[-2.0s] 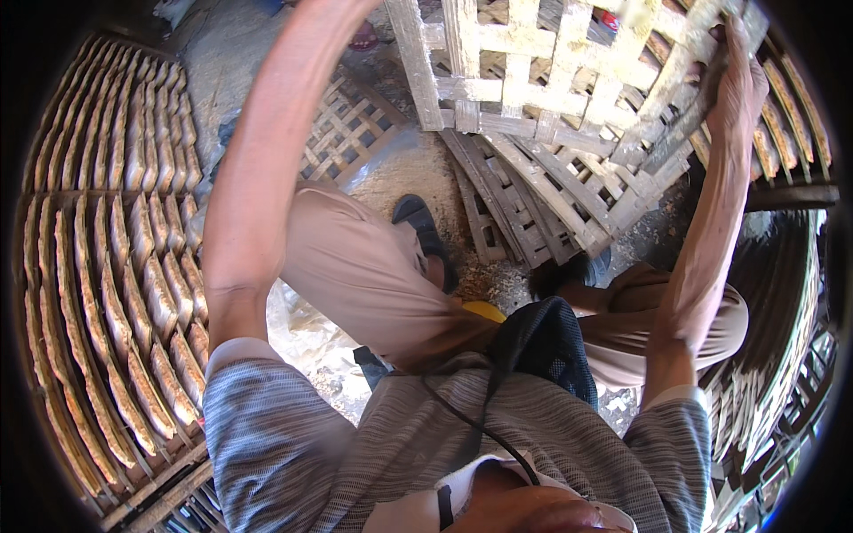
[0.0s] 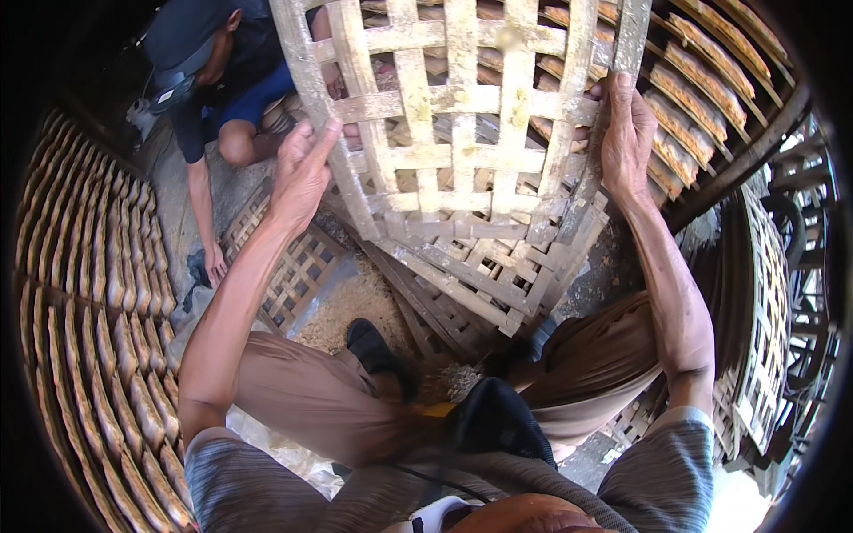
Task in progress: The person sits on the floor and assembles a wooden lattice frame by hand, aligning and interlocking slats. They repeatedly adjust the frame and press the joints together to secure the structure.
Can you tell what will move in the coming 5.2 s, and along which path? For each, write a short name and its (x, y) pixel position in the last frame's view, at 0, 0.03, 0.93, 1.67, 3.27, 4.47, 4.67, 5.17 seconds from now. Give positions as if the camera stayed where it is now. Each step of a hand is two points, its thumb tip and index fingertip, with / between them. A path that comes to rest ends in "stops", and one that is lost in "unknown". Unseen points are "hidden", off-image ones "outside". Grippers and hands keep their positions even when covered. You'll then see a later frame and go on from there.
woven bamboo lattice tray: (467, 80) (462, 77) (447, 94) (439, 101) (402, 133) (409, 140) (406, 134) (404, 132)
left hand: (331, 119)/(347, 112) (334, 122)/(346, 114) (357, 169)/(361, 149) (349, 176)/(351, 158) (192, 143)/(219, 177) (220, 146)/(240, 186) stops
right hand: (616, 76)/(583, 92) (613, 76)/(583, 91) (462, 130)/(455, 122) (521, 119)/(551, 119) (612, 80)/(599, 69) (588, 99)/(574, 94) (594, 93)/(577, 79) (585, 83)/(574, 71)

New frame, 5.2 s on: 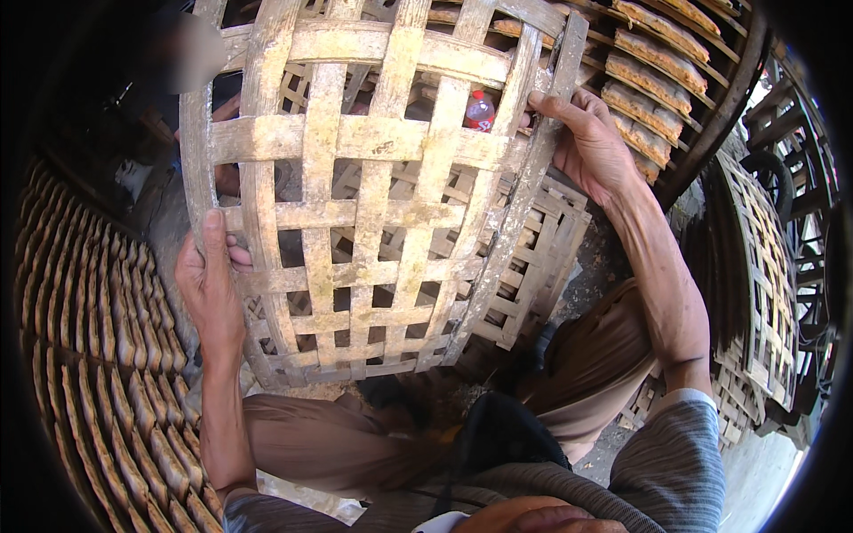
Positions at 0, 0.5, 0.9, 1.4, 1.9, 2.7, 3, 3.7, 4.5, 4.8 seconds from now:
woven bamboo lattice tray: (373, 180) (378, 189) (380, 187) (380, 188) (378, 188) (386, 201) (376, 196) (371, 185) (337, 180) (335, 170)
left hand: (212, 213)/(235, 240) (223, 216)/(246, 247) (217, 218)/(243, 239) (218, 217)/(240, 247) (210, 215)/(234, 241) (224, 226)/(246, 240) (224, 219)/(244, 236) (213, 216)/(236, 245) (199, 213)/(223, 231) (194, 212)/(220, 229)
right hand: (536, 99)/(526, 89) (528, 122)/(518, 111) (559, 75)/(550, 65) (535, 118)/(534, 96) (565, 76)/(570, 79) (564, 100)/(576, 100) (544, 101)/(569, 121) (539, 95)/(524, 93) (481, 149)/(487, 154) (477, 178)/(475, 148)

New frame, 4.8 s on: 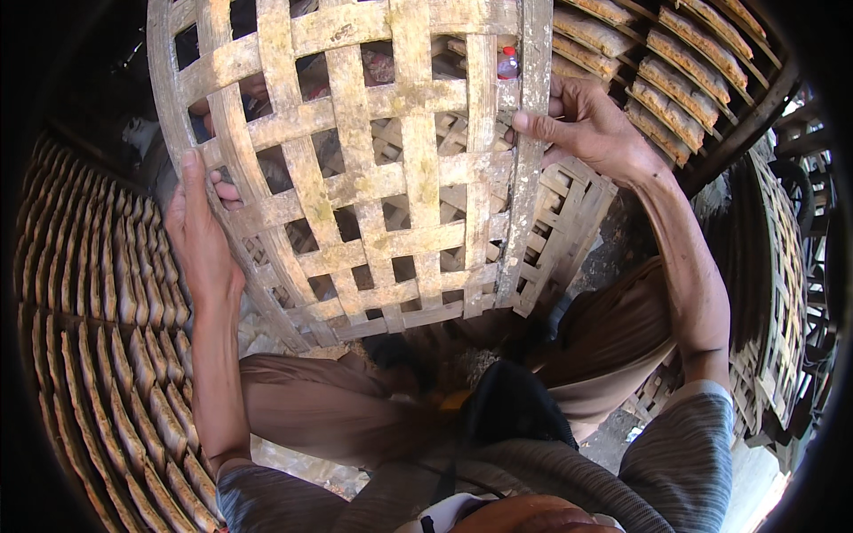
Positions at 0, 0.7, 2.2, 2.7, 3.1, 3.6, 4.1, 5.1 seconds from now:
woven bamboo lattice tray: (353, 107) (335, 124) (351, 169) (349, 177) (339, 174) (347, 181) (374, 193) (456, 135)
left hand: (190, 156)/(219, 174) (180, 158)/(209, 168) (180, 153)/(208, 161) (170, 155)/(193, 159) (164, 156)/(188, 159) (165, 155)/(187, 154) (193, 114)/(226, 122) (287, 70)/(323, 61)
right hand: (513, 128)/(511, 98) (512, 116)/(525, 69) (515, 203)/(501, 182) (513, 163)/(517, 156) (512, 171)/(525, 148) (500, 195)/(493, 176) (498, 223)/(498, 205) (626, 39)/(609, 32)

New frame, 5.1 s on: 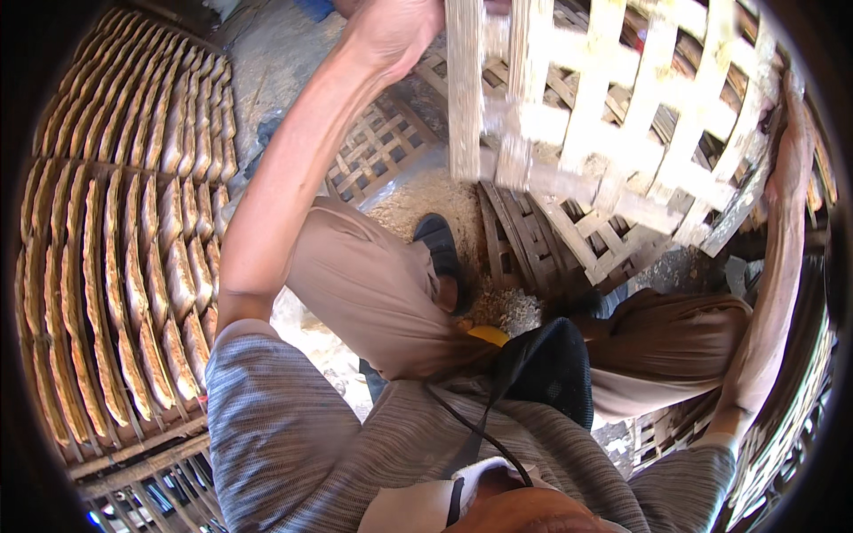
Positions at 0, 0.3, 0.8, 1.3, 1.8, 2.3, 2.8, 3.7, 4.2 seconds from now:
woven bamboo lattice tray: (613, 73) (663, 66) (688, 50) (685, 50) (687, 56) outside outside (634, 23) hidden
left hand: outside (512, 10)/(512, 17) (561, 76)/(557, 69) (559, 68)/(543, 64) (533, 90)/(526, 85) (510, 16)/(520, 29) (502, 21)/(512, 28) outside unknown

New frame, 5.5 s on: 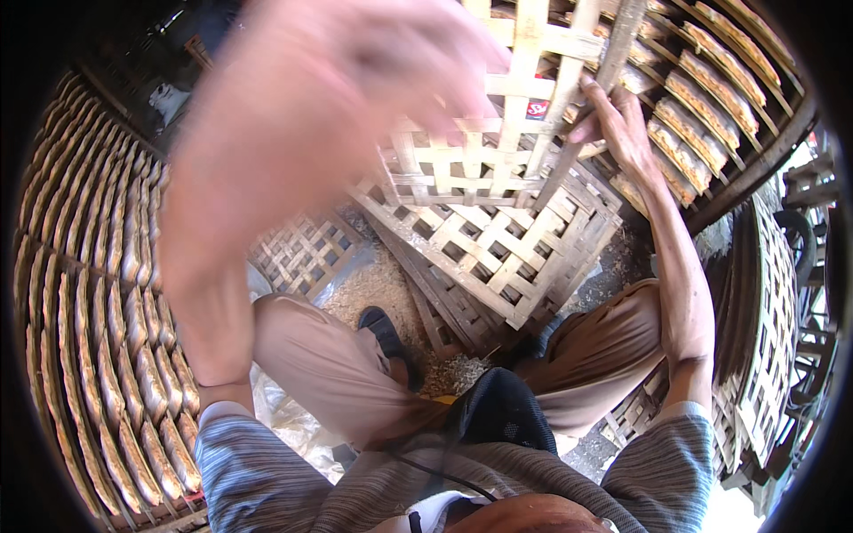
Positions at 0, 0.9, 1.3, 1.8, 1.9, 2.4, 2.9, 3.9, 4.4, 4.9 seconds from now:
woven bamboo lattice tray: (493, 80) (490, 75) (473, 64) (460, 53) (453, 51) (451, 36) (454, 40) (466, 55) stops
left hand: (529, 195)/(499, 170) (490, 210)/(460, 130) outside (332, 47)/(358, 35) (338, 47)/(363, 37) (349, 52)/(373, 40) (340, 51)/(368, 48) (333, 51)/(368, 48) stops
right hand: (580, 78)/(577, 98) (599, 80)/(590, 106) (594, 76)/(588, 107) (565, 62)/(583, 53) (490, 65)/(502, 45) (409, 49)/(389, 35) (413, 91)/(442, 81) (359, 61)/(362, 41) (356, 57)/(359, 39) (373, 62)/(388, 84)

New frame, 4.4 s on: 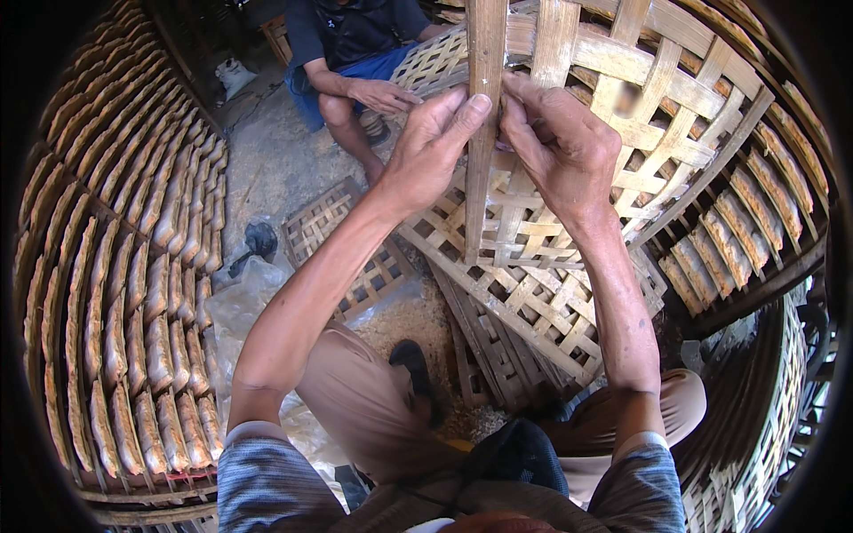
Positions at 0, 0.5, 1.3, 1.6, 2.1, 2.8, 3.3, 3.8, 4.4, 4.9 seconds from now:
right hand: (501, 111)/(509, 93) (522, 126)/(531, 152) (506, 113)/(513, 104) (503, 92)/(515, 89) (517, 80)/(522, 87) (518, 85)/(528, 97) (512, 57)/(513, 45) (515, 144)/(513, 133) (500, 128)/(495, 119) (511, 120)/(516, 98)

